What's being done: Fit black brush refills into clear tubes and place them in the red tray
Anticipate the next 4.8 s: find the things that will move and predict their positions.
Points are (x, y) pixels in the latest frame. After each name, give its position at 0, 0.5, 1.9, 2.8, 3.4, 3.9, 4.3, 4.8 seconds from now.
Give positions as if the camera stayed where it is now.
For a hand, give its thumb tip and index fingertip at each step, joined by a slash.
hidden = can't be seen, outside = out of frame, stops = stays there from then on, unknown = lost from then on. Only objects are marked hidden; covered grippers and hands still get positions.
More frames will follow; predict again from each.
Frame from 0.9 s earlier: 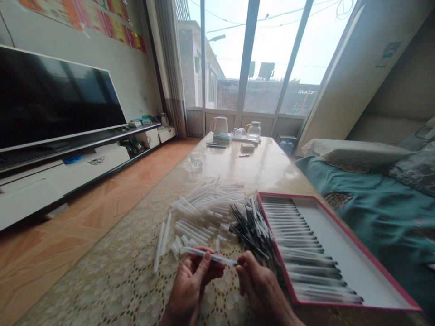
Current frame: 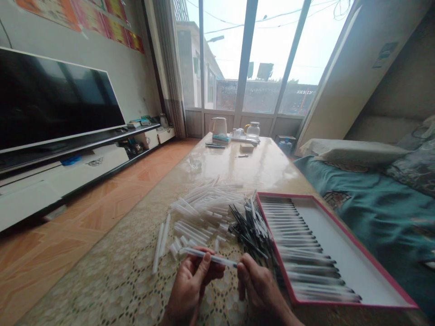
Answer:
clear pen tube with black refill: (211, 257) (213, 259) (233, 243) (233, 247) (228, 258) (225, 264) (227, 269) (229, 276)
short clear pen cap: hidden hidden (217, 284) (206, 266) (205, 251) (210, 260) (214, 264) (217, 271)
left hand: (213, 254)/(212, 254) (217, 258)/(216, 258) (213, 264)/(220, 269) (207, 268)/(203, 274) (207, 248)/(207, 255) (216, 255)/(214, 261) (219, 261)/(217, 265) (221, 270)/(221, 272)
right hand: (239, 266)/(240, 281) (240, 267)/(240, 283) (249, 261)/(244, 257) (251, 262)/(247, 261) (250, 272)/(245, 270) (240, 270)/(237, 270) (237, 272)/(238, 283) (238, 279)/(237, 297)

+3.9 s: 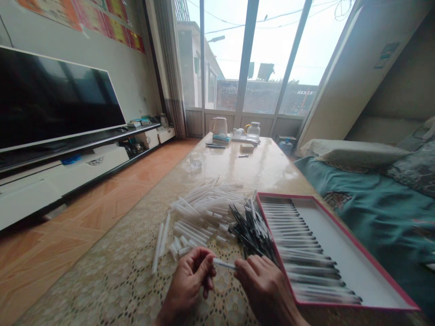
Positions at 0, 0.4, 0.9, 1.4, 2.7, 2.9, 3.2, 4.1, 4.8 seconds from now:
clear pen tube with black refill: (224, 264) (227, 269) (229, 276) (276, 236) hidden hidden hidden hidden hidden
clear pen tube: hidden hidden hidden hidden hidden hidden (231, 216) (199, 252) (187, 247)
short clear pen cap: (210, 260) (214, 264) (217, 271) (264, 235) hidden hidden hidden hidden hidden
left hand: (216, 255)/(214, 261) (219, 261)/(217, 265) (221, 270)/(221, 272) (195, 243)/(196, 237) (177, 238)/(177, 235) (179, 238)/(180, 237) (204, 247)/(206, 248) (202, 252)/(203, 251) (192, 247)/(192, 247)
right hand: (240, 270)/(237, 270) (237, 273)/(238, 283) (238, 280)/(236, 297) (289, 240)/(282, 239) (247, 210)/(240, 205) (242, 203)/(236, 200) (250, 221)/(246, 222) (251, 250)/(249, 255) (244, 265)/(237, 267)

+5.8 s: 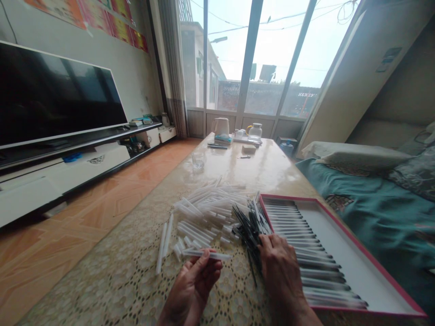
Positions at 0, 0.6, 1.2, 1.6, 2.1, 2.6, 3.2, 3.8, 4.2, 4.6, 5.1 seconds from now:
clear pen tube: (207, 254) (208, 254) (211, 258) (210, 258) (211, 261) (213, 261) (213, 259) (213, 260) (212, 259) (212, 259) (213, 264)
thin black refill: (207, 254) (208, 254) (211, 258) (210, 258) (211, 261) (213, 261) (213, 259) (213, 260) (212, 259) (212, 259) (213, 264)
left hand: (209, 258)/(208, 254) (212, 256)/(212, 254) (218, 257)/(217, 256) (218, 258)/(219, 257) (223, 263)/(222, 262) (223, 260)/(221, 259) (223, 260)/(222, 258) (222, 259)/(221, 259) (221, 259)/(222, 259) (222, 261)/(222, 259) (228, 268)/(229, 267)
right hand: (264, 248)/(258, 245) (249, 257)/(248, 264) (239, 269)/(239, 272) (237, 271)/(237, 273) (241, 265)/(242, 285) (242, 267)/(242, 290) (240, 270)/(238, 272) (241, 270)/(240, 283) (241, 270)/(239, 278) (241, 270)/(239, 279) (237, 278)/(233, 277)

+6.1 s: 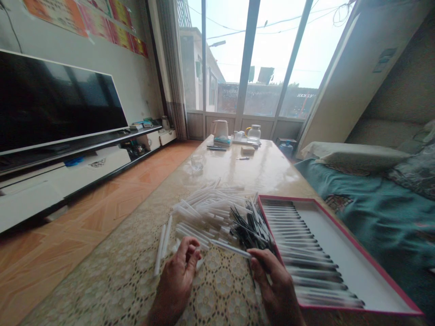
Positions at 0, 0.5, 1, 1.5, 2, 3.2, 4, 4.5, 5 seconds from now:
clear pen tube: (230, 248) (229, 258) (228, 258) (229, 274) (233, 282) hidden hidden hidden hidden
clear pen tube: hidden hidden hidden hidden hidden hidden hidden (225, 240) (211, 266)
thin black refill: (230, 248) (229, 258) (228, 258) (229, 274) (233, 282) hidden hidden hidden hidden
short clear pen cap: (198, 249) (202, 255) (204, 256) (217, 271) (222, 277) hidden hidden hidden hidden
left hand: (201, 250)/(201, 248) (208, 251)/(205, 256) (207, 252)/(205, 255) (224, 267)/(221, 272) (228, 274)/(224, 279) (190, 242)/(188, 239) (194, 245)/(192, 242) (228, 270)/(227, 262) (220, 262)/(222, 264)
right hand: (256, 262)/(249, 257) (257, 265)/(250, 263) (257, 266)/(250, 264) (239, 280)/(239, 286) (240, 286)/(241, 301) (259, 250)/(248, 248) (231, 213)/(228, 215) (249, 251)/(246, 254) (265, 250)/(253, 235)

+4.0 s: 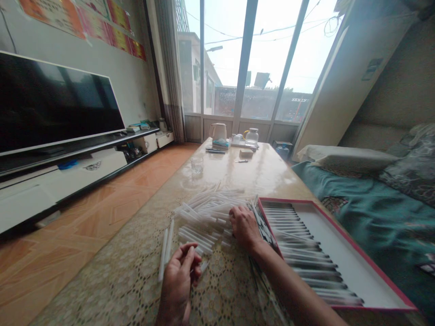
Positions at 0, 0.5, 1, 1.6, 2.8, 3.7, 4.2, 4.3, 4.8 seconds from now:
clear pen tube: hidden (229, 243) (216, 269) (196, 261) (199, 257) (208, 263) (212, 264) stops
thin black refill: hidden hidden hidden (241, 252) (236, 263) (208, 263) (212, 264) stops
left hand: (199, 248)/(196, 245) (234, 272)/(232, 264) (225, 265)/(227, 267) (204, 258)/(204, 257) (207, 257)/(206, 255) (219, 262)/(214, 260) (223, 263)/(220, 262) (223, 264)/(219, 262) (226, 264)/(223, 264)
right hand: (233, 216)/(230, 218) (253, 253)/(250, 256) (268, 252)/(255, 237) (262, 261)/(255, 265) (255, 270)/(248, 274) (261, 255)/(253, 253) (240, 273)/(243, 277) stops

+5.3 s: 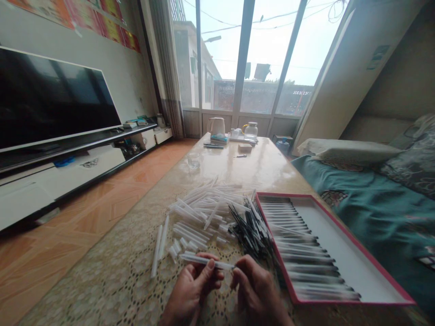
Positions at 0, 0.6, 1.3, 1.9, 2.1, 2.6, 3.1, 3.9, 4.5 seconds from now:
clear pen tube: (207, 262) (209, 262) (209, 262) (210, 264) (210, 265) (209, 265) (227, 249) (230, 260) (224, 265)
thin black refill: (207, 262) (209, 262) (209, 262) (210, 264) (210, 265) (209, 265) (227, 249) (230, 260) (224, 265)
short clear pen cap: hidden hidden hidden hidden hidden hidden (190, 253) (204, 258) (206, 260)
left hand: (219, 262)/(216, 261) (219, 262)/(217, 261) (218, 263)/(216, 262) (219, 263)/(217, 264) (221, 264)/(219, 265) (223, 268)/(223, 269) (189, 257)/(197, 254) (209, 252)/(207, 256) (210, 253)/(208, 261)
right hand: (235, 268)/(235, 284) (236, 271)/(234, 276) (238, 269)/(235, 280) (237, 271)/(237, 284) (236, 274)/(238, 292) (239, 276)/(231, 275) (248, 268)/(242, 270) (257, 260)/(250, 262) (243, 274)/(237, 274)

